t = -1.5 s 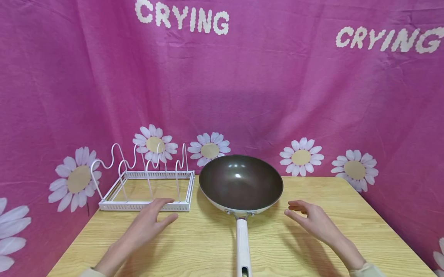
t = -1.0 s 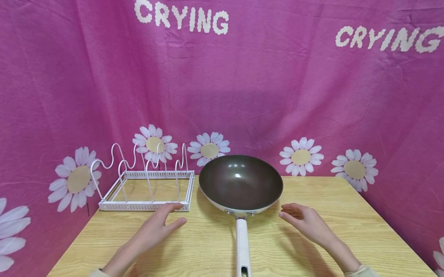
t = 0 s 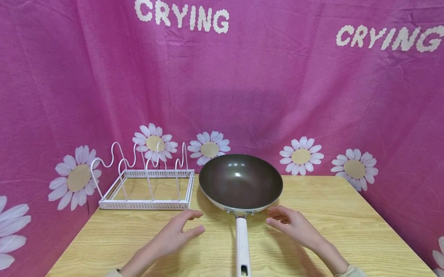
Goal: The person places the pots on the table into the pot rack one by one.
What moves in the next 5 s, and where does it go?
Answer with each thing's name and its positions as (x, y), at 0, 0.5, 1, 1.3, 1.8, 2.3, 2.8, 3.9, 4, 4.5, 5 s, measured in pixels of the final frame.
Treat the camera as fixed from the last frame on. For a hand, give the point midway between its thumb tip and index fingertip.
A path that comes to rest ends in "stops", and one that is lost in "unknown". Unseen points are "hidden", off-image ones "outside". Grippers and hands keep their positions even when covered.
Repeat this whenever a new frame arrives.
white wok with dark interior and white handle: (241, 185) (241, 185) (241, 185) (241, 185) (241, 185) (241, 185) (240, 185) (241, 184) (240, 184) (240, 168) (239, 153)
left hand: (207, 217) (216, 222) (225, 227) (232, 231) (238, 232) (243, 232) (248, 233) (248, 235) (249, 236) (247, 230) (244, 224)
right hand: (268, 212) (260, 213) (253, 217) (250, 219) (247, 219) (246, 218) (246, 219) (244, 220) (244, 221) (243, 212) (240, 205)

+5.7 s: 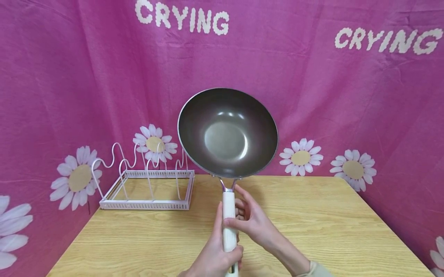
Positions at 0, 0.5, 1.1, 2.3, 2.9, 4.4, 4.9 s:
white wok with dark interior and white handle: (228, 137) (219, 130) (207, 124) (184, 123) (176, 118) (164, 110) (167, 111)
left hand: (234, 219) (228, 214) (219, 211) (200, 213) (192, 210) (180, 207) (177, 206)
right hand: (232, 198) (225, 196) (215, 193) (196, 194) (189, 191) (177, 189) (176, 189)

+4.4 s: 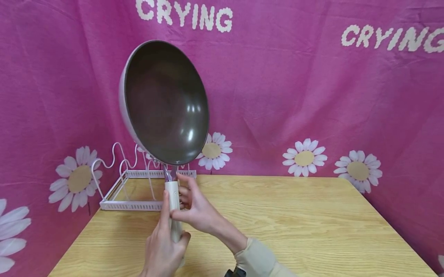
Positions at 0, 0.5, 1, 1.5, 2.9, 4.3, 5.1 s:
white wok with dark interior and white handle: (165, 109) (169, 110) (162, 107) (161, 106) (165, 123) (169, 148) (170, 160)
left hand: (182, 210) (179, 209) (175, 208) (171, 205) (172, 210) (175, 227) (177, 235)
right hand: (179, 191) (178, 191) (172, 189) (169, 187) (171, 192) (172, 210) (174, 217)

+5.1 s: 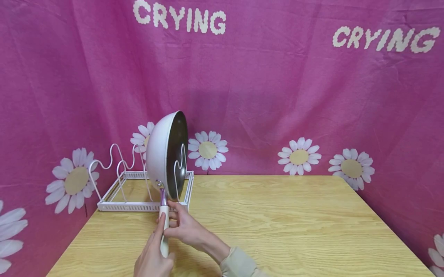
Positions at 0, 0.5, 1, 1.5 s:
right hand: (171, 212) (170, 213) (177, 210) (188, 208)

